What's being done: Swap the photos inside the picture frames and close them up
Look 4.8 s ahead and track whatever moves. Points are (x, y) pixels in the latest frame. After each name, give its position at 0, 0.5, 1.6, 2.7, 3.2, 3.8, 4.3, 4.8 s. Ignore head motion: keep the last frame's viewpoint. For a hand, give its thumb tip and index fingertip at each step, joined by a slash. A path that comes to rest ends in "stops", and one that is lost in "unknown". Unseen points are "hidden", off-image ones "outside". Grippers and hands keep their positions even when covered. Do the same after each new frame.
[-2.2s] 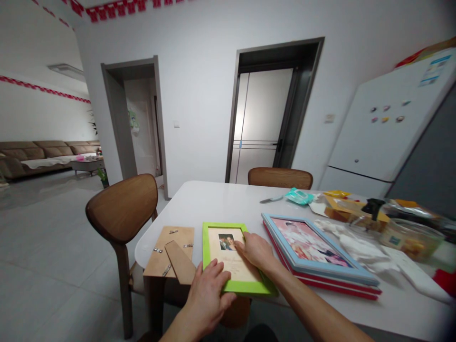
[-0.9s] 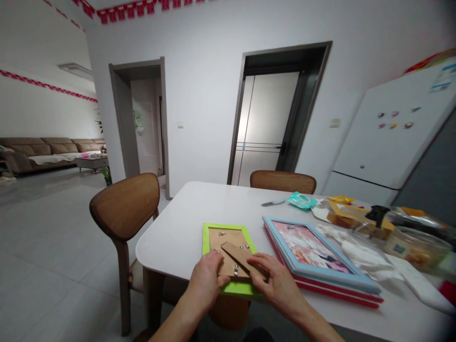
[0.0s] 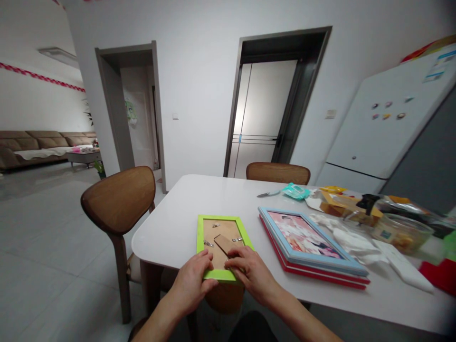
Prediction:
lime green picture frame: (224, 245) (224, 246) (225, 246) (223, 248) (222, 252) (223, 254) (269, 220) (320, 221)
brown backing board with stand: (223, 242) (223, 244) (223, 245) (222, 248) (220, 253) (223, 252) hidden hidden
left hand: (214, 283)/(216, 264) (211, 282)/(215, 264) (211, 281)/(214, 260) (211, 287)/(213, 260) (213, 294)/(216, 277) (227, 301)/(231, 272) (243, 253)/(234, 244) (291, 241)/(288, 236)
right hand: (231, 266)/(223, 267) (233, 269)/(221, 270) (244, 244)/(238, 248) (217, 230)/(214, 228) (216, 225)/(217, 226) (231, 222)/(228, 225) (237, 247)/(223, 236) (327, 226)/(319, 215)

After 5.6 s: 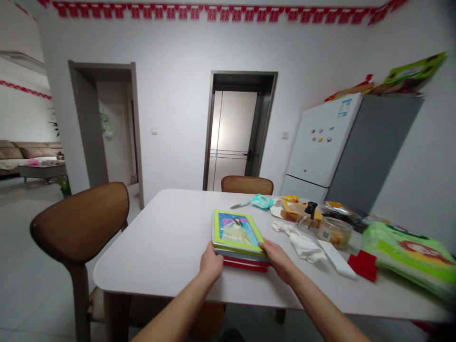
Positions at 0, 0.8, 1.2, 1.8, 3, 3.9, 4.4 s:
lime green picture frame: (237, 233) (180, 210) (180, 210) (180, 210) (187, 279) (189, 283) (190, 283)
photo of girl in yellow dress: (237, 229) (183, 210) (183, 210) (183, 210) hidden hidden hidden
light blue picture frame: (239, 251) (178, 221) stops
stack of red picture frames: (242, 263) (183, 237) stops
left hand: (222, 254)/(221, 244) (175, 216)/(166, 204) (191, 211)/(180, 191) (168, 204)/(180, 225) (215, 321)/(225, 300) (206, 322)/(205, 290) (173, 286)/(171, 260)
right hand: (258, 239)/(253, 239) (203, 214)/(209, 196) (195, 216)/(196, 195) (194, 202)/(192, 224) (221, 251)/(206, 251) (214, 271)/(209, 259) (212, 266)/(208, 261)

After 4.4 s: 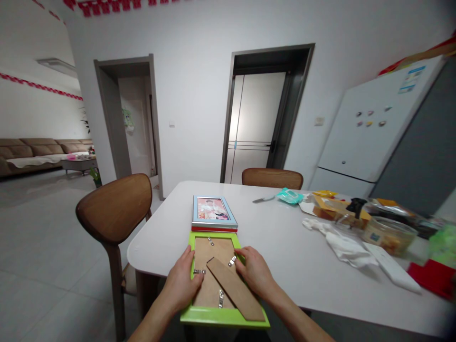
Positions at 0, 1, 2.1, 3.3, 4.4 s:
brown backing board with stand: (219, 272) (218, 274) (217, 267) (220, 262) (169, 258)
right hand: (238, 259)/(232, 254) (212, 243)/(210, 244) (221, 275)/(212, 271) (227, 268)/(219, 256) (249, 261)/(244, 244)

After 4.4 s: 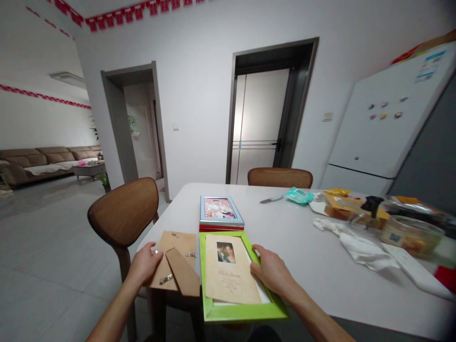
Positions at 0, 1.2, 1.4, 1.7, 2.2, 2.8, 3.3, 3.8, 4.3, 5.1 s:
lime green picture frame: (234, 270) (254, 271) (253, 269) (254, 268) (258, 272) (256, 271) stops
cream paper insert with couple picture: (231, 268) (204, 288) (206, 289) (200, 282) (205, 293) (206, 301) (211, 296) (195, 237) (253, 270) (256, 265)
photo of girl in yellow dress: hidden (210, 262) (210, 262) (207, 253) (200, 262) (201, 265) (198, 260) (213, 248) (229, 236) hidden
left hand: (162, 251)/(159, 244) (194, 275)/(185, 255) (197, 269)/(189, 253) (192, 258)/(192, 252) (188, 276)/(183, 263) (188, 296)/(188, 265) (200, 289)/(210, 267) (189, 244)/(190, 235) (226, 262)/(223, 252) (251, 319)/(241, 279)
right hand: (257, 263)/(252, 246) (276, 259)/(275, 248) (275, 257)/(273, 244) (276, 258)/(272, 243) (278, 262)/(275, 248) (276, 262)/(272, 251) (277, 262)/(274, 251) (259, 260)/(252, 255) (266, 259)/(260, 249) (265, 254)/(254, 242)

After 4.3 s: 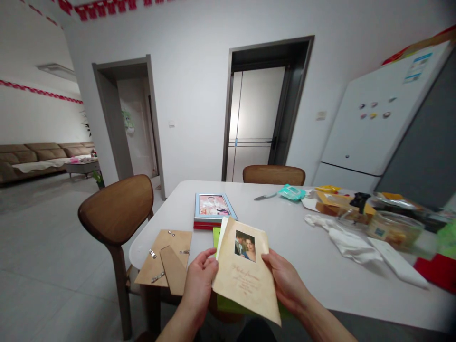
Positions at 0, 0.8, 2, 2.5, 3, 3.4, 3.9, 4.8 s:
lime green picture frame: (242, 271) (242, 271) (242, 271) (242, 271) (242, 271) (242, 263) (231, 262) (233, 263)
brown backing board with stand: (167, 257) (167, 257) (167, 257) (170, 254) (221, 265) (242, 262) (230, 261) (232, 263)
left hand: (219, 259)/(216, 249) (242, 313)/(234, 275) (212, 266)/(206, 243) (153, 281)/(158, 261) (222, 292)/(223, 271) (240, 300)/(239, 291) (225, 312)/(223, 294) (223, 311)/(222, 293)
right hand: (258, 255)/(252, 245) (257, 250)/(246, 239) (232, 253)/(231, 249) (166, 294)/(173, 266) (253, 285)/(239, 271) (261, 283)/(247, 272) (240, 290)/(229, 283) (251, 257)/(245, 256)

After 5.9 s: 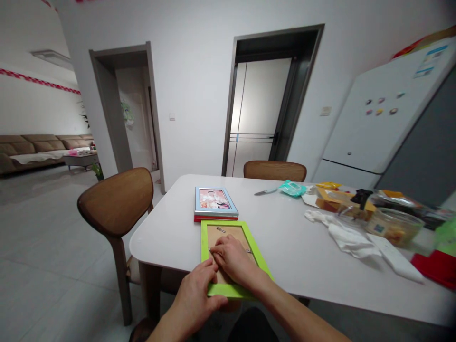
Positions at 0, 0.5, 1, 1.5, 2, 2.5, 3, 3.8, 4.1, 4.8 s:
lime green picture frame: (231, 256) (229, 256) (228, 254) (228, 256) (229, 261) (269, 235) (294, 236) (294, 240) (299, 241) (299, 241)
brown backing board with stand: (229, 254) (227, 254) (226, 254) (225, 255) (229, 260) (265, 233) hidden hidden hidden hidden
light blue picture frame: (214, 199) (214, 199) (214, 199) (214, 199) (214, 199) (214, 199) (214, 199) (214, 199) (215, 198) (224, 221)
left hand: (222, 301)/(222, 277) (222, 304)/(222, 280) (222, 303)/(220, 272) (222, 304)/(217, 268) (250, 315)/(247, 279) (268, 264)/(264, 251) (275, 254)/(270, 237) (232, 230)/(228, 215) (204, 216)/(203, 206) (215, 212)/(210, 203)
right hand: (214, 251)/(211, 257) (217, 243)/(212, 243) (220, 227)/(223, 228) (221, 226)/(223, 225) (248, 230)/(246, 234) unknown

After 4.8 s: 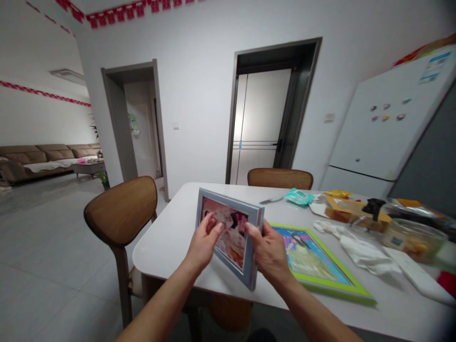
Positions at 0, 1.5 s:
light blue picture frame: (228, 234) (225, 275)
left hand: (219, 224)/(214, 214) (198, 272)/(196, 252)
right hand: (246, 224)/(241, 221) (223, 245)/(223, 249)

